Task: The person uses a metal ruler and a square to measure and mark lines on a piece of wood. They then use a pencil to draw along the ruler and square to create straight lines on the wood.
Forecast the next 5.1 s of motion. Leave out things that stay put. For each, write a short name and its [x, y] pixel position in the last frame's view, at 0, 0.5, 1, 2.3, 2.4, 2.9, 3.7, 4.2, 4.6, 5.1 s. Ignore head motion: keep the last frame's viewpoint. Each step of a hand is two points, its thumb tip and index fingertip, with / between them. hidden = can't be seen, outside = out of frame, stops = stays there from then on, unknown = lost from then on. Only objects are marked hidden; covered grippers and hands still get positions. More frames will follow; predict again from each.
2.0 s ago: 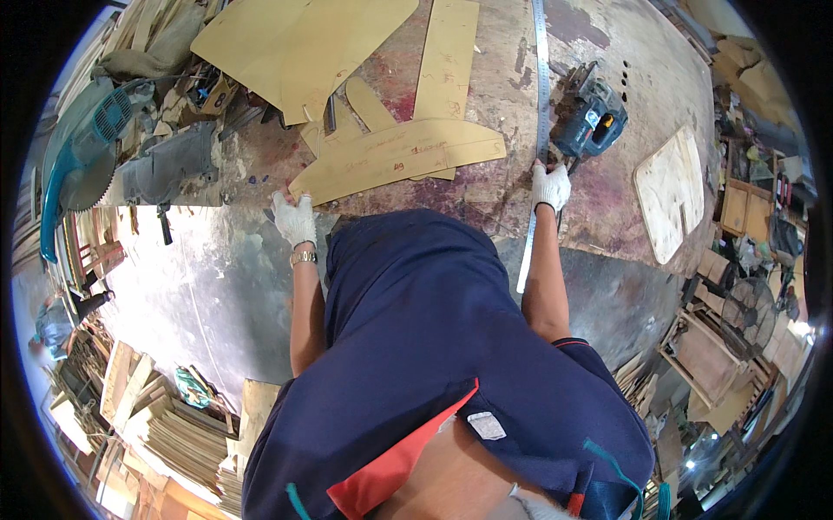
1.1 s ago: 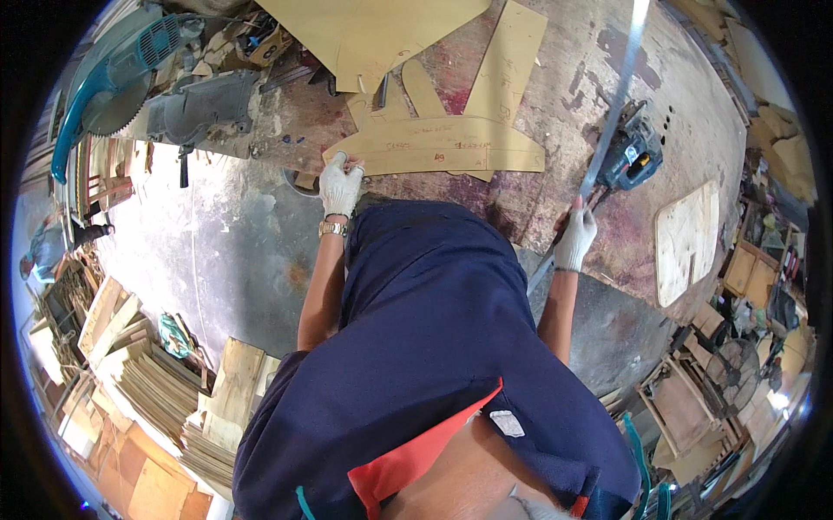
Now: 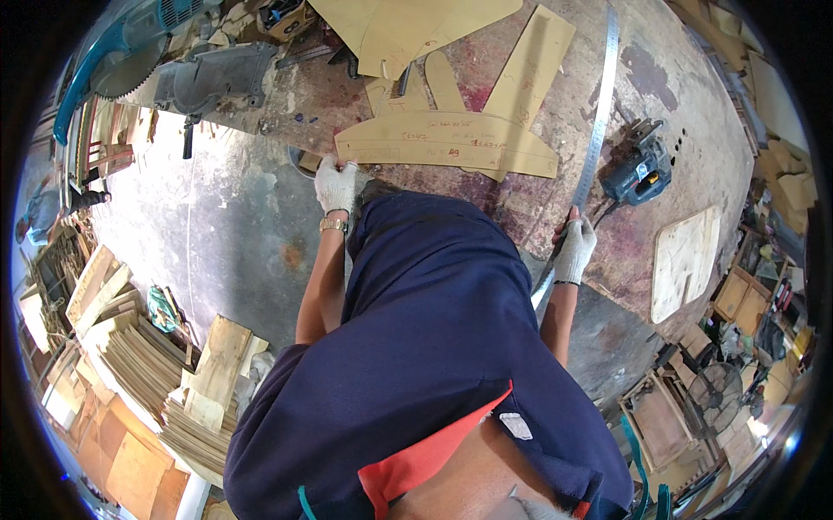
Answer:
long steel ruler: [600, 123] [587, 126] [476, 110] [298, 192] [280, 194] [240, 218] [572, 126] [575, 133] [578, 141] [578, 141]
combination square with green head: hidden hidden hidden hidden hidden hidden [312, 53] [345, 69] [327, 95] [405, 151]
left hand: [354, 161]/[341, 166] [348, 157]/[341, 166] [344, 156]/[343, 163] [106, 218]/[128, 221] [76, 254]/[100, 253] [69, 263]/[96, 255] [352, 78]/[338, 75] [352, 70]/[322, 51] [334, 113]/[310, 110] [395, 173]/[381, 161]
right hand: [577, 207]/[567, 221] [575, 209]/[567, 227] [565, 222]/[570, 236] [661, 169]/[669, 147] [742, 194]/[745, 171] [611, 176]/[617, 152] [560, 209]/[564, 224] [563, 201]/[584, 196] [530, 190]/[543, 182] [424, 169]/[429, 168]

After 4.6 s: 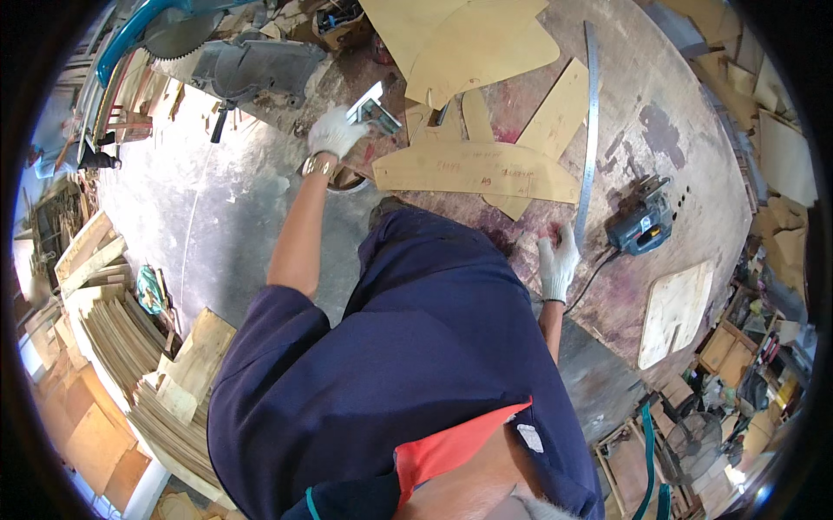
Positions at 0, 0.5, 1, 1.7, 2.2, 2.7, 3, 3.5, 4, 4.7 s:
combination square with green head: [368, 109] [442, 178] [470, 185] [506, 177] [515, 178] [520, 176] [515, 176] [512, 176] [511, 177] [503, 180]
left hand: [370, 128]/[347, 120] [425, 196]/[412, 183] [449, 200]/[447, 199] [481, 190]/[474, 172] [483, 187]/[480, 176] [483, 189]/[477, 181] [480, 189]/[475, 180] [476, 188]/[472, 178] stops
right hand: [542, 232]/[554, 226] [454, 198]/[457, 197] [466, 206]/[461, 206] [497, 203]/[500, 205] [510, 202]/[513, 202] [507, 204]/[513, 199] [501, 205]/[508, 199] [498, 206]/[506, 199] [497, 202]/[501, 197] [489, 204]/[494, 204]

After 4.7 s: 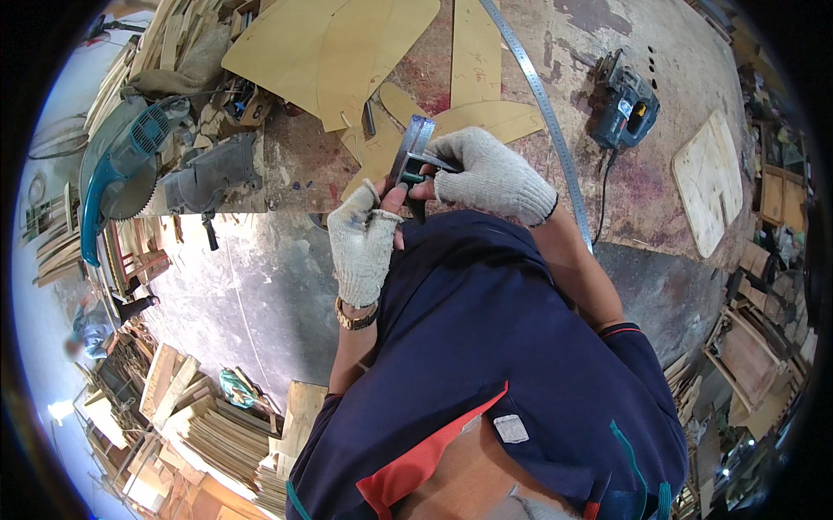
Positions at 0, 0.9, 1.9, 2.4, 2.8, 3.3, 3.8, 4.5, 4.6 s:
curved tan wooden template with red writing: [445, 122] [445, 122] [445, 122] [445, 122] [445, 122] [445, 122] [445, 122] [457, 149] [453, 155]
combination square with green head: [407, 165] [409, 166] [472, 224] [474, 217] [481, 220] [471, 226] [389, 276] [392, 237] [398, 245]
blue and white pen: hidden hidden hidden hidden hidden [455, 197] [384, 29] [384, 188] [387, 199]
left hand: [399, 189]/[395, 178] [402, 192]/[400, 182] [462, 230]/[451, 230] [436, 201]/[409, 177] [466, 203]/[455, 197] [454, 214]/[445, 220] [369, 279]/[374, 274] [385, 244]/[389, 247] [389, 250]/[394, 253]
right hand: [418, 191]/[432, 185] [422, 191]/[434, 186] [695, 54]/[694, 35] [520, 55]/[493, 45] [476, 189]/[479, 191] [466, 184]/[453, 194] [402, 47]/[383, 47] [385, 193]/[371, 188] [388, 201]/[373, 196]

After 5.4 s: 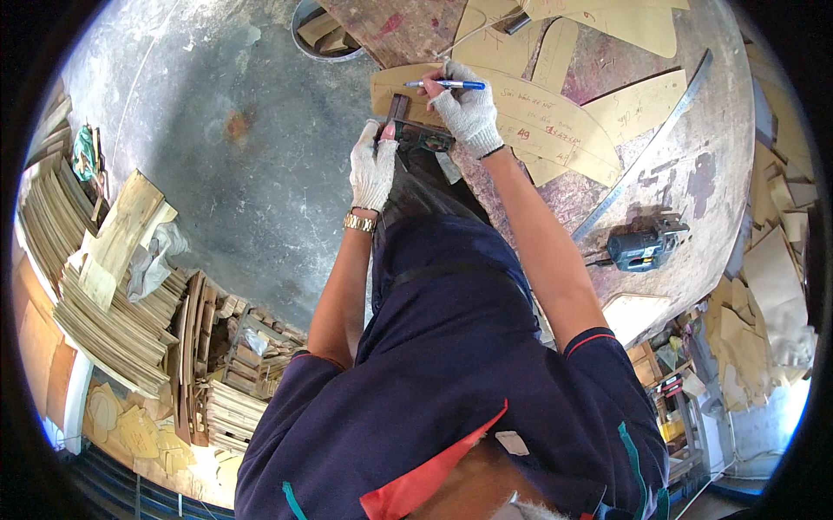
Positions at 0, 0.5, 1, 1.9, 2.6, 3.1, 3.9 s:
blue and white pen: [445, 84] [438, 84] [441, 81] [432, 83] stops
right hand: [425, 80]/[427, 80] [419, 85]/[423, 82] [421, 80]/[423, 82] [412, 87]/[417, 85] stops

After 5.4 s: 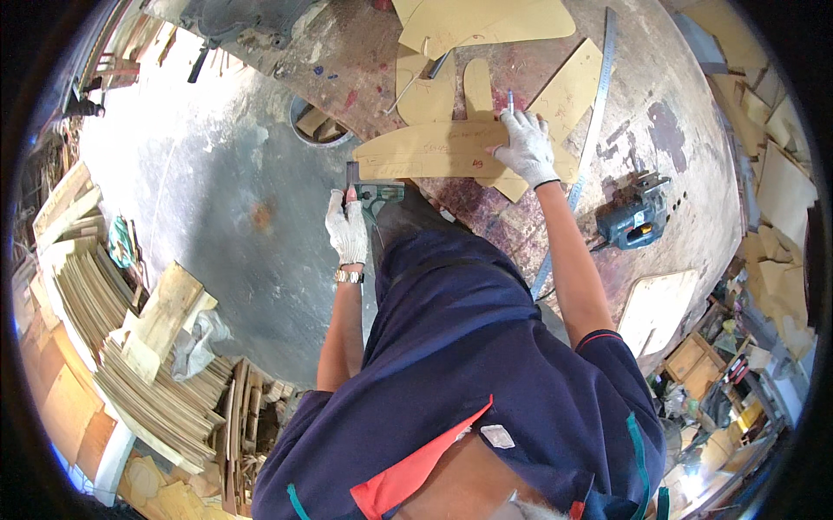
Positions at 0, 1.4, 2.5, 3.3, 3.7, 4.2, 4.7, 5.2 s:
curved tan wooden template with red writing: [462, 149] [394, 139] stops
combination square with green head: [363, 192] [412, 208] [419, 213] [420, 213] [419, 212] [419, 212] [434, 170] [524, 126]
blue and white pen: [512, 107] [473, 162] [462, 188] [456, 190] [454, 190] [455, 191] [492, 193] [520, 184]
left hand: [352, 189]/[352, 198] [407, 209]/[398, 210] [414, 211]/[405, 211] [414, 210]/[405, 212] [415, 210]/[406, 211] [414, 210]/[405, 212] [425, 170]/[418, 178] [427, 133]/[428, 143]
right hand: [495, 149]/[503, 115] [464, 177]/[468, 157] [448, 189]/[448, 187] [443, 194]/[445, 188] [442, 193]/[444, 187] [443, 192]/[447, 188] [471, 188]/[467, 175] [510, 181]/[516, 175]

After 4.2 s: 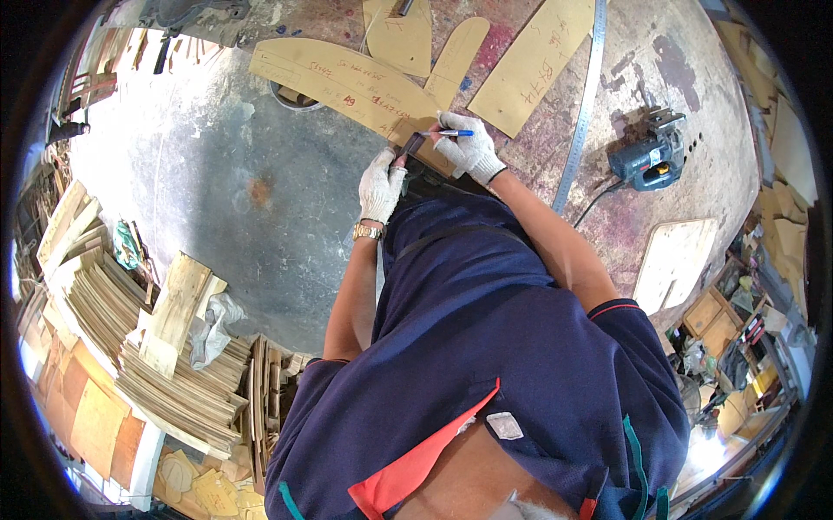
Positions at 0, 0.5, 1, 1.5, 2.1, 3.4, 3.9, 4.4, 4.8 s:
curved tan wooden template with red writing: [363, 90] [363, 90] [363, 85] [363, 90] [407, 84] stops
long steel ruler: [590, 94] [590, 94] [590, 94] [590, 94] [577, 141] [506, 149] [454, 140] [441, 140] [451, 143]
combination square with green head: [409, 159] [415, 108] [516, 55] [554, 57] stops
blue and white pen: [446, 133] [486, 129] [519, 119] [575, 192] [568, 211] [572, 265] [562, 244] [550, 241] [552, 227]
left hand: [404, 158]/[395, 161] [404, 109]/[398, 119] [404, 71]/[408, 82] [323, 95]/[325, 101] [378, 93]/[374, 105] [313, 93]/[302, 84] [324, 53]/[279, 36] [333, 60]/[291, 36] [325, 59]/[286, 34]
right hand: [433, 134]/[438, 130] [463, 126]/[457, 112] [507, 117]/[513, 111] [562, 174]/[587, 180] [559, 196]/[569, 204] [560, 245]/[568, 264] [545, 230]/[562, 246] [532, 228]/[548, 232] [527, 228]/[546, 221]

